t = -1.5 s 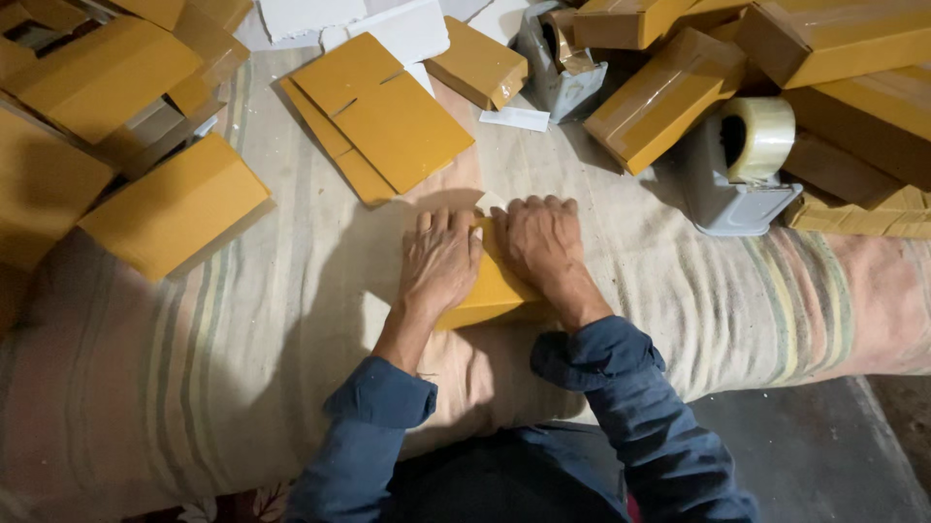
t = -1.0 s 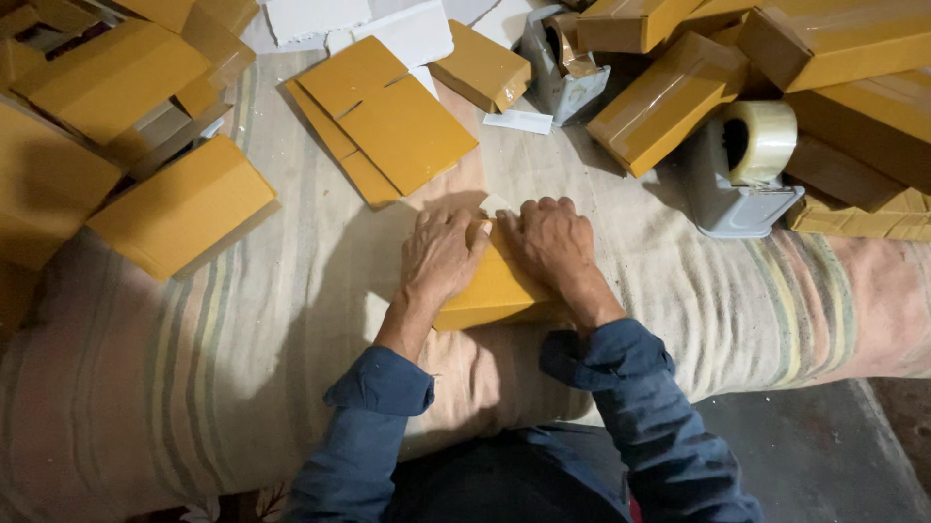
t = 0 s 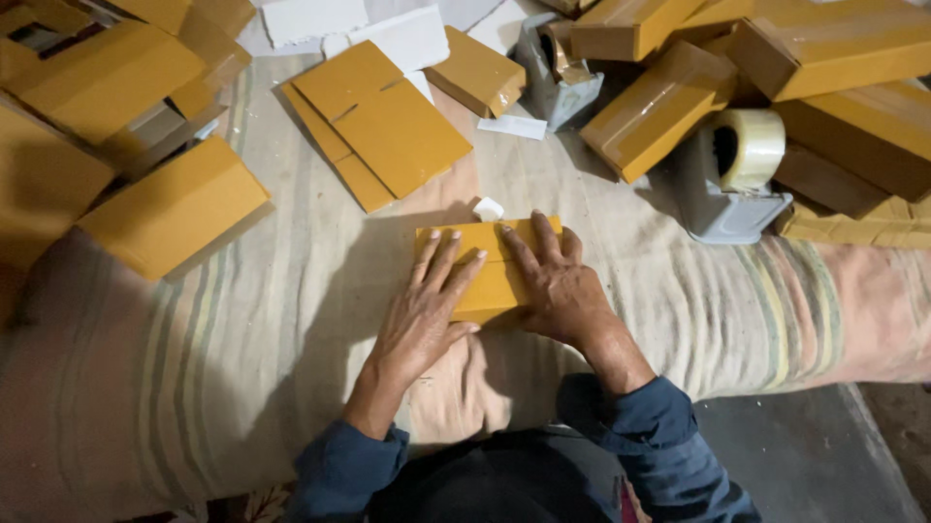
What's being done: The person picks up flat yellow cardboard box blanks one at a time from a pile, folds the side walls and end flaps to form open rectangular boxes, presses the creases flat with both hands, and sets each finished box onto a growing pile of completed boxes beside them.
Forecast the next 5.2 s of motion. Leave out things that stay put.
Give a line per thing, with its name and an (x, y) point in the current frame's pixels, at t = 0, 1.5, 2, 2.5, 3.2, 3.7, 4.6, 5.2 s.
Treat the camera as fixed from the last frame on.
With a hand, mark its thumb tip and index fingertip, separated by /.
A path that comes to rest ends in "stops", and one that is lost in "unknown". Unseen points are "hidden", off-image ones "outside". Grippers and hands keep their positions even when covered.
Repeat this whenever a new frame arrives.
small yellow cardboard box: (490, 269) (490, 274) (498, 282) (510, 297) (517, 272) (520, 260) (519, 258) (520, 270)
left hand: (474, 330)/(479, 252) (473, 246)/(461, 219) (482, 252)/(470, 245) (496, 264)/(484, 259) (493, 242)/(481, 235) (496, 227)/(485, 226) (506, 222)/(486, 210) (494, 233)/(483, 227)
right hand: (516, 324)/(501, 224) (505, 275)/(519, 224) (491, 253)/(503, 219) (508, 252)/(523, 224) (498, 240)/(508, 206) (507, 232)/(522, 197) (525, 224)/(537, 206) (550, 236)/(546, 215)

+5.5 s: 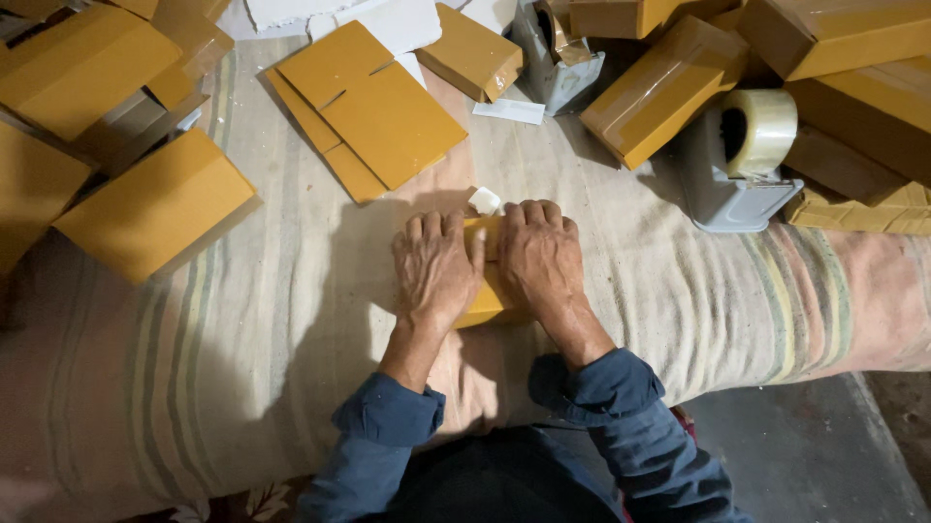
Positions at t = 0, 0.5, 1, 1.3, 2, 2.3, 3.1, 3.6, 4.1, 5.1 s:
small yellow cardboard box: (489, 270) (486, 270) (476, 270) (479, 278) (472, 244) (479, 264) (462, 258) (472, 276) (477, 266) (490, 257)
left hand: (478, 231)/(455, 219) (459, 230)/(449, 219) (440, 240)/(395, 219) (429, 258)/(416, 259) (452, 294)/(448, 240) (473, 342)/(468, 293) (450, 307)/(435, 240) (438, 280)/(391, 244) (444, 279)/(428, 249) (481, 246)/(460, 209)
right hand: (500, 238)/(513, 213) (512, 229)/(512, 204) (503, 227)/(528, 196) (513, 236)/(551, 199) (543, 247)/(551, 190) (571, 261)/(558, 226) (509, 294)/(519, 258) (514, 272)/(550, 201) (500, 278)/(517, 221) (495, 246)/(516, 197)

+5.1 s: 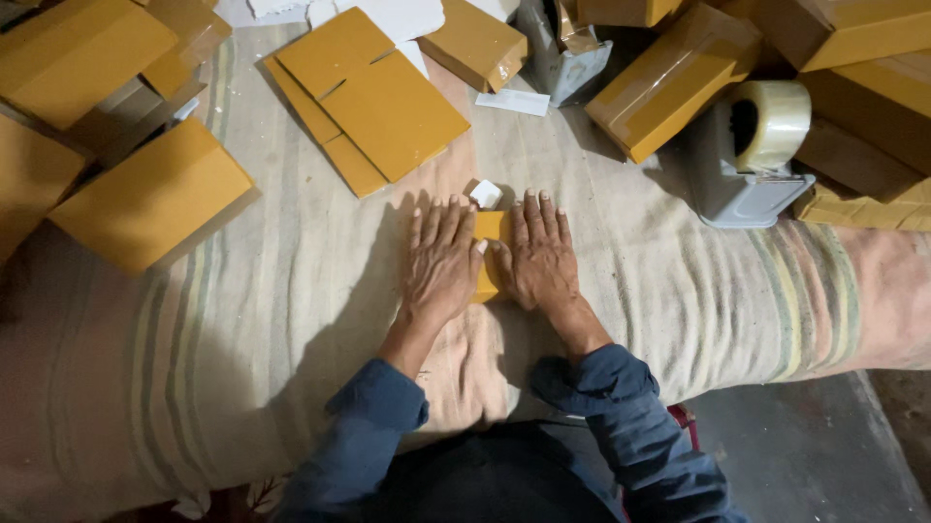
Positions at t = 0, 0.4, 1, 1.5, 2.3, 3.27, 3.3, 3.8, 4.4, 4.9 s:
small yellow cardboard box: (489, 256) (480, 259) (491, 257) (501, 261) (520, 266) (506, 262) stops
left hand: (481, 245)/(465, 208) (451, 225)/(430, 201) (453, 223)/(440, 199) (450, 218)/(446, 209) (492, 236)/(487, 228) (472, 220)/(462, 217) (476, 220)/(465, 214) (479, 214)/(470, 215) (493, 218)/(485, 210) (487, 219)/(486, 204)
right hand: (495, 246)/(520, 201) (494, 248)/(519, 205) (501, 244)/(524, 206) (463, 237)/(473, 226) (513, 233)/(519, 230) (520, 219)/(532, 218) (519, 219)/(532, 218) (520, 214)/(530, 216) (524, 211)/(534, 210) (491, 213)/(494, 206)

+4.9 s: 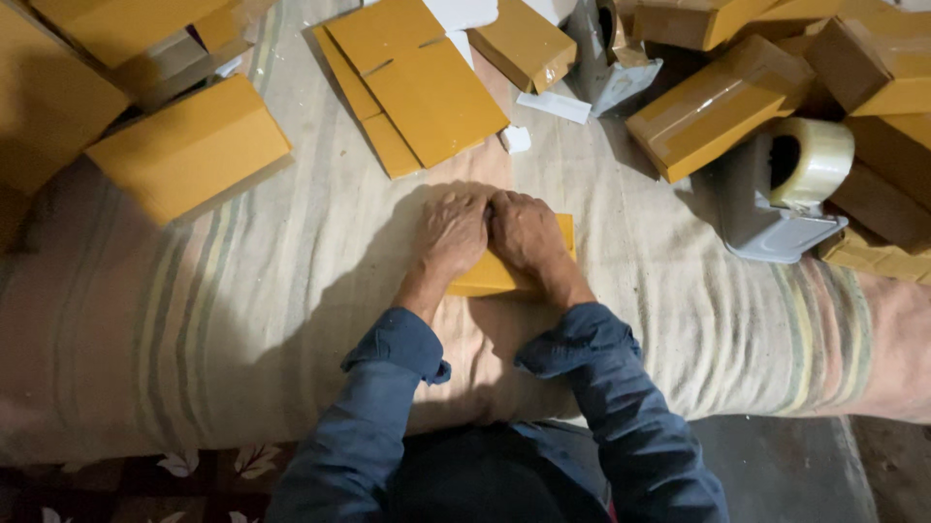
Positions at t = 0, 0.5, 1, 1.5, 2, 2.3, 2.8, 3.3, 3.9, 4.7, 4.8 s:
small yellow cardboard box: (498, 257) (501, 253) (509, 248) (508, 243) (529, 240) (540, 238) (577, 231) (630, 227) (620, 209) (637, 182) (643, 177)
left hand: (482, 216)/(483, 200) (486, 208)/(476, 207) (493, 201)/(481, 198) (502, 298)/(510, 212) (497, 294)/(500, 213) (524, 292)/(536, 223) (570, 281)/(576, 216) (607, 283)/(606, 212) (612, 261)/(611, 193) (629, 168)/(605, 126) (628, 160)/(606, 121)
right hand: (487, 210)/(491, 202) (523, 209)/(531, 213) (531, 206)/(541, 206) (506, 291)/(526, 209) (548, 290)/(578, 208) (537, 290)/(558, 212) (567, 268)/(588, 202) (637, 280)/(674, 203) (602, 260)/(623, 187) (646, 177)/(668, 132) (662, 161)/(678, 120)

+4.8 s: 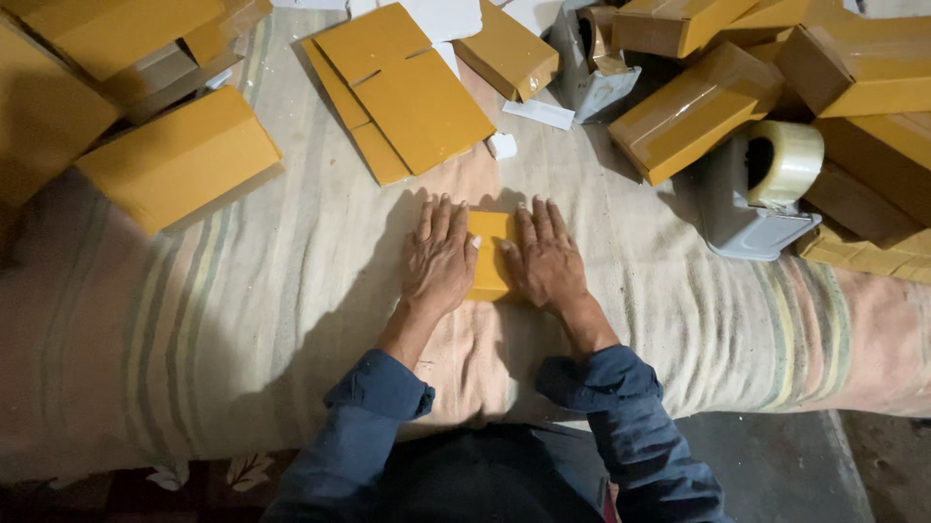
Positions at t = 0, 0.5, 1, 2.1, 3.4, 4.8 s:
small yellow cardboard box: (492, 254) (506, 232) (465, 216) (449, 227) (435, 244) hidden
left hand: (474, 241)/(459, 205) (500, 207)/(473, 189) (448, 195)/(435, 175) (437, 216)/(387, 188) (388, 241)/(371, 215) (325, 158)/(349, 170)
right hand: (504, 242)/(524, 203) (516, 213)/(548, 204) (480, 199)/(490, 177) (458, 216)/(483, 185) (480, 228)/(478, 204) (452, 244)/(449, 236)

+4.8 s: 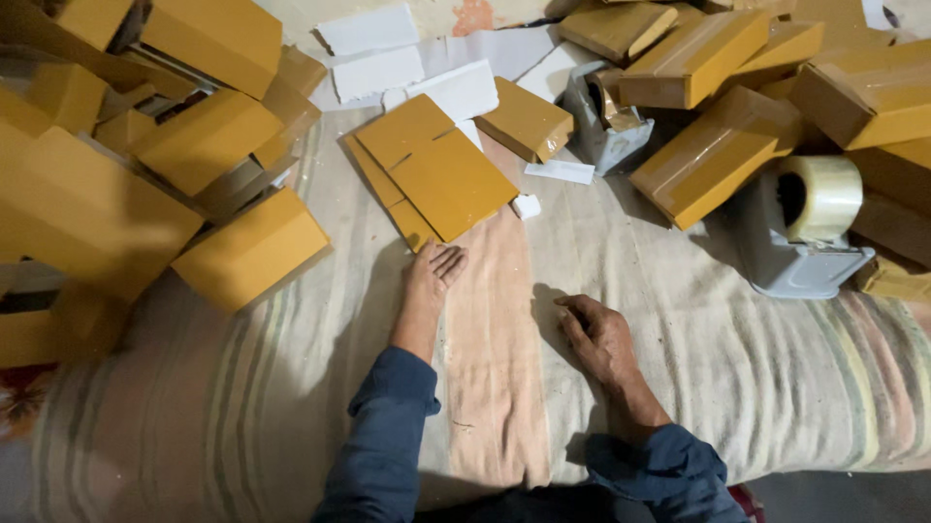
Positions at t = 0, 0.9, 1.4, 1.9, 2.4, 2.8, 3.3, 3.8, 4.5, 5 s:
yellow cardboard box blank: (435, 167) (485, 195) (531, 273) (561, 275) (597, 344) (575, 315) (567, 322) (571, 331) stops
yellow cardboard box blank: (393, 202) (393, 202) (443, 172) (497, 165) (546, 225) stops
left hand: (430, 222)/(452, 231) (413, 262)/(414, 272) (433, 220)/(412, 228) (483, 224)/(493, 229) (486, 304)/(503, 310) (481, 315)/(488, 305) (445, 277)/(472, 271) (489, 313)/(486, 267) (520, 323)/(542, 318) (538, 318)/(514, 248)
right hand: (565, 314)/(560, 303) (603, 285)/(593, 265) (624, 298)/(642, 279) (616, 297)/(614, 291) (651, 363)/(655, 341) (664, 390)/(684, 368) (700, 350)/(690, 318) (680, 339)/(682, 291) (622, 373)/(618, 333) (644, 339)/(682, 287)

